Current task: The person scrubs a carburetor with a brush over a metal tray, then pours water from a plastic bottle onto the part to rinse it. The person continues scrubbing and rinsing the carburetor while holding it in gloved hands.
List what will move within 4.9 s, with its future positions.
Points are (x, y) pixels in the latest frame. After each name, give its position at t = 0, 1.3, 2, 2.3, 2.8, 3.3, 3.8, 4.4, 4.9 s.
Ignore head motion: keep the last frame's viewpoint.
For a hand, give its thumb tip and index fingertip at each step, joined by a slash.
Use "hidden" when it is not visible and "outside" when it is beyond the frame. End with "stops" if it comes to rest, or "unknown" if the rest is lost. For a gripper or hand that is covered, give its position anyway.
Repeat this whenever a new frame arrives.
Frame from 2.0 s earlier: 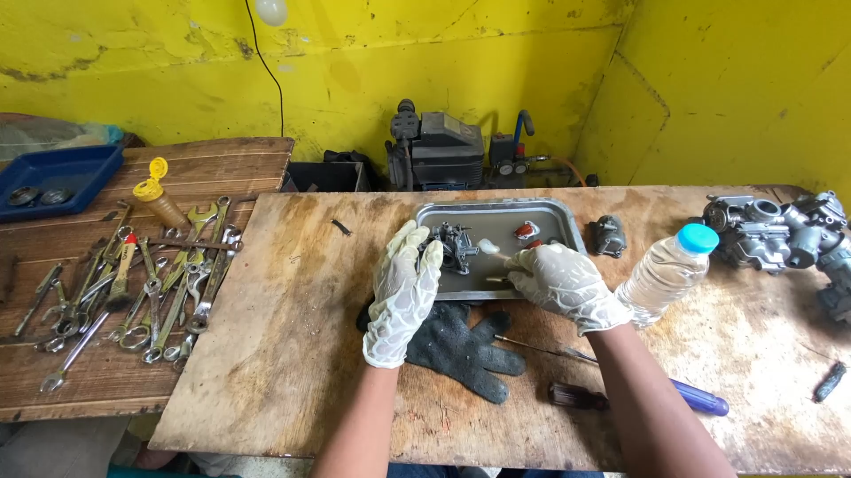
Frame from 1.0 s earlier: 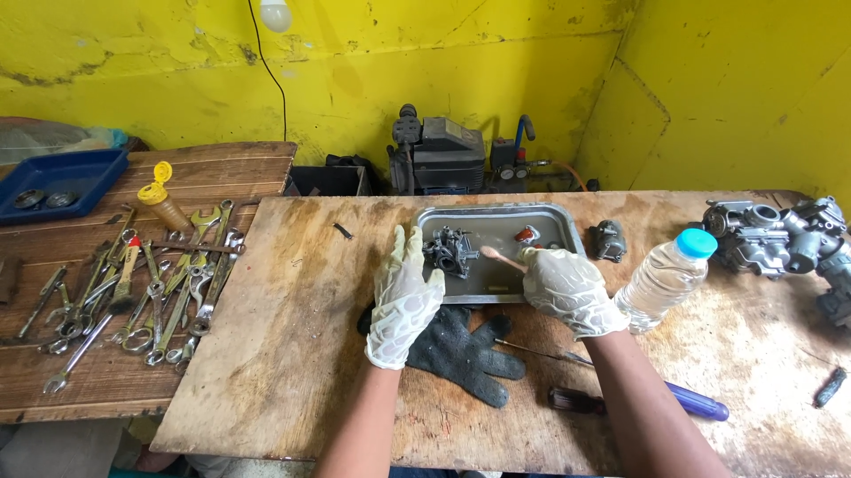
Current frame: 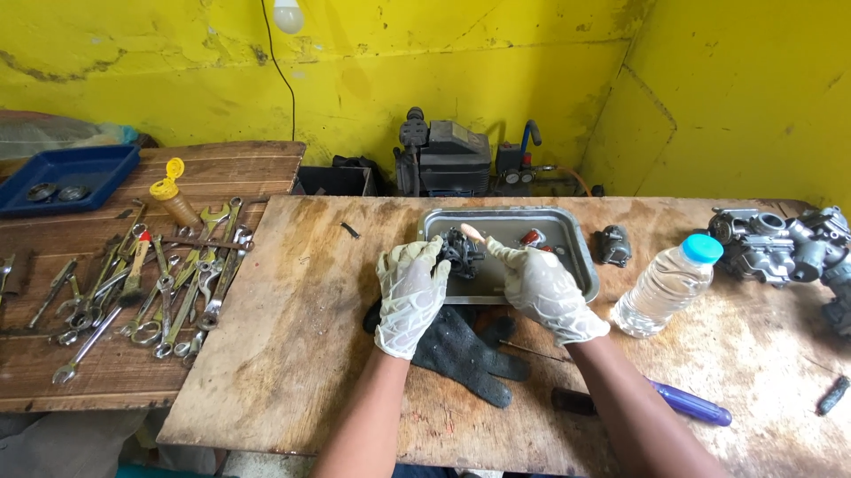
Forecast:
pink toothbrush: (491, 244) (490, 251) (532, 257) (520, 249) (484, 253) (486, 262) (485, 266) (492, 259) (534, 258)
left hand: (447, 263)/(440, 238) (453, 258)/(440, 255) (462, 263)/(443, 249) (468, 266)/(443, 250) (479, 278)/(452, 258) (477, 277)/(452, 263) (473, 278)/(450, 259) (476, 278)/(455, 262) (478, 278)/(452, 254)
right hand: (495, 278)/(497, 262) (491, 270)/(510, 273) (502, 252)/(511, 235) (502, 264)/(502, 236) (490, 277)/(501, 271) (501, 291)/(504, 277) (496, 293)/(506, 288) (506, 275)/(518, 278) (535, 267)/(543, 262)

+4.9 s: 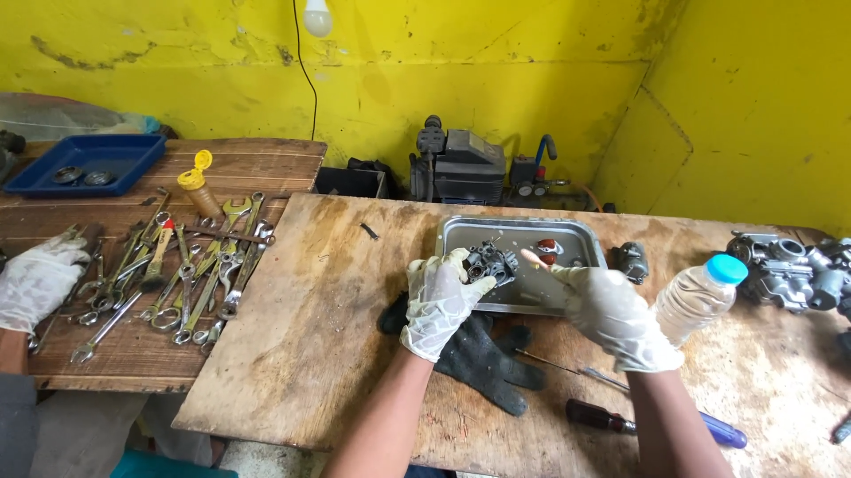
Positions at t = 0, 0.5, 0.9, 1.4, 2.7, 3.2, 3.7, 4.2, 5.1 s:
pink toothbrush: (552, 270) (535, 258) (510, 268) (498, 277) (507, 285) (509, 280) stops
left hand: (496, 285)/(471, 260) (495, 285)/(471, 263) (496, 284)/(470, 274) (497, 283)/(482, 272) (490, 275)/(470, 277) (490, 274)/(471, 273) (486, 274)/(471, 271) (497, 279)/(471, 279) (497, 287)/(478, 276)
right hand: (553, 278)/(560, 274) (547, 305)/(558, 290) (523, 311)/(535, 295) (514, 303)/(529, 291) (518, 310)/(531, 293) (525, 300)/(540, 281) (526, 296)/(542, 276) (541, 299)/(559, 279) (532, 323)/(552, 300)

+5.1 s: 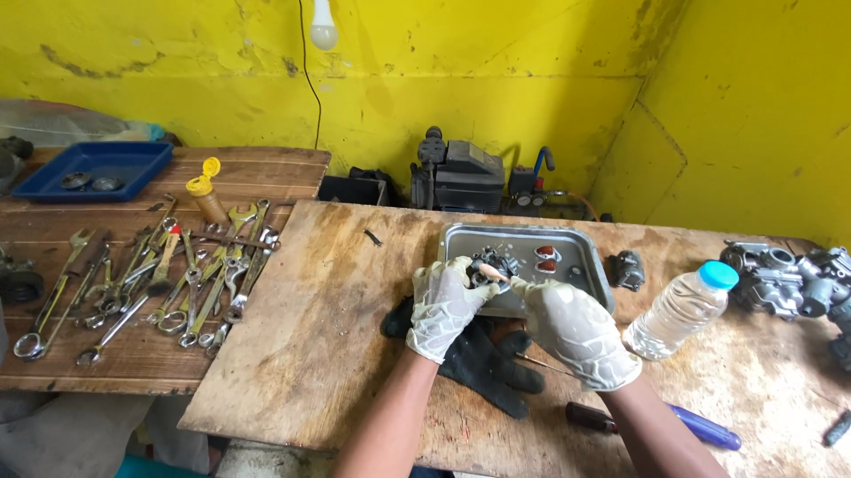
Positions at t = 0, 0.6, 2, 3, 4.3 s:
pink toothbrush: (511, 281) (506, 289) (515, 272) (487, 256) (515, 279)
right hand: (530, 326)/(549, 304) (515, 309)/(532, 288) (520, 286)/(525, 271) (500, 272)/(490, 264) (513, 297)/(539, 303)

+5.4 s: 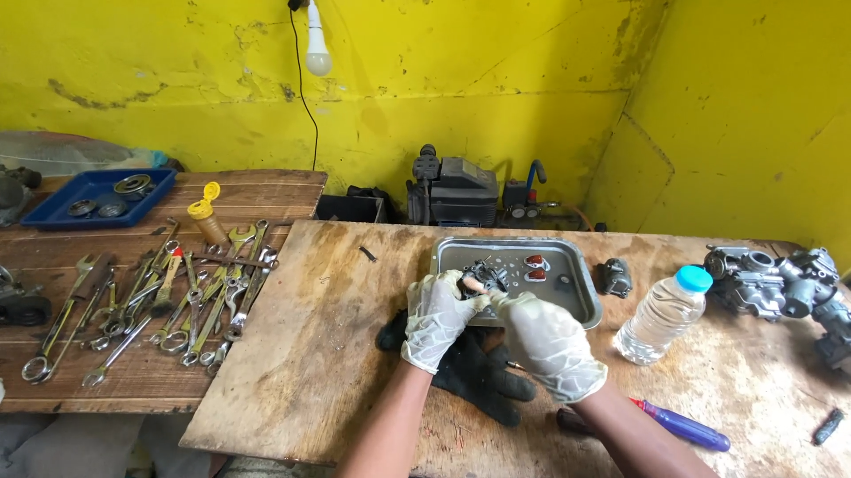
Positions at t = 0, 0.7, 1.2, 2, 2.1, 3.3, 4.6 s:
pink toothbrush: (495, 296) (496, 296) (498, 296) (498, 298) (504, 285) (499, 296) (514, 290)
left hand: (497, 303)/(470, 298) (478, 291)/(468, 295) (479, 292)/(467, 294) (483, 291)/(472, 296) (492, 303)/(479, 293) stops
right hand: (500, 319)/(513, 318) (496, 312)/(501, 315) (511, 296)/(516, 311) (507, 293)/(513, 302) (512, 291)/(518, 299) (506, 311)/(514, 309) (527, 309)/(536, 306)

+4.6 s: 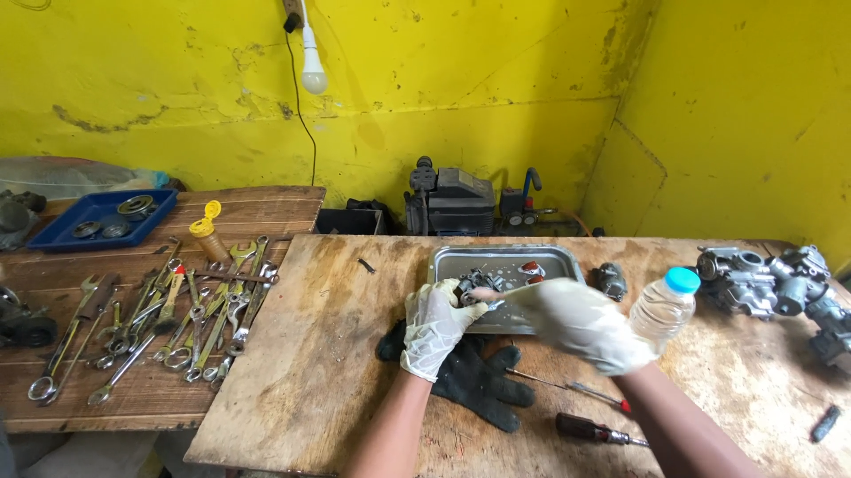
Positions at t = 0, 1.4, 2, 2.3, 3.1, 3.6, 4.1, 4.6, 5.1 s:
pink toothbrush: (507, 296) (506, 303) (495, 291) (501, 282) (477, 249) (500, 260) (485, 232) (507, 251) (504, 264)
right hand: (520, 315)/(529, 312) (540, 328)/(515, 296) (518, 322)/(522, 319) (513, 295)/(506, 296) (469, 255)/(470, 258) (494, 236)/(497, 248) (492, 227)/(495, 242) (494, 261)/(496, 257) (488, 272)/(498, 275)

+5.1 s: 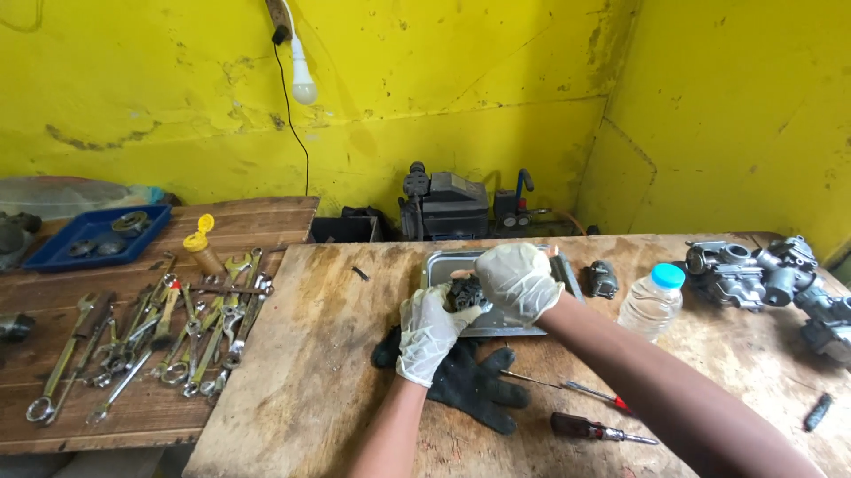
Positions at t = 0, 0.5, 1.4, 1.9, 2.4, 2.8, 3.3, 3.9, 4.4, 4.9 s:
pink toothbrush: (497, 267) (482, 268) (547, 294) (517, 292) (536, 290) (544, 314) (508, 300) (486, 289) (501, 308) (489, 300)
left hand: (482, 312)/(457, 299) (479, 313)/(451, 301) (484, 308)/(458, 287) (485, 307)/(465, 289) (477, 297)/(460, 291) (466, 294)/(453, 283) (483, 309)/(461, 298) stops
right hand: (481, 275)/(492, 278) (467, 266)/(476, 265) (553, 325)/(559, 310) (529, 304)/(529, 300) (546, 305)/(551, 298) (551, 312)/(557, 316) (517, 315)/(526, 315) (496, 303)/(495, 305) (514, 336)/(515, 333) (496, 324)/(499, 309)

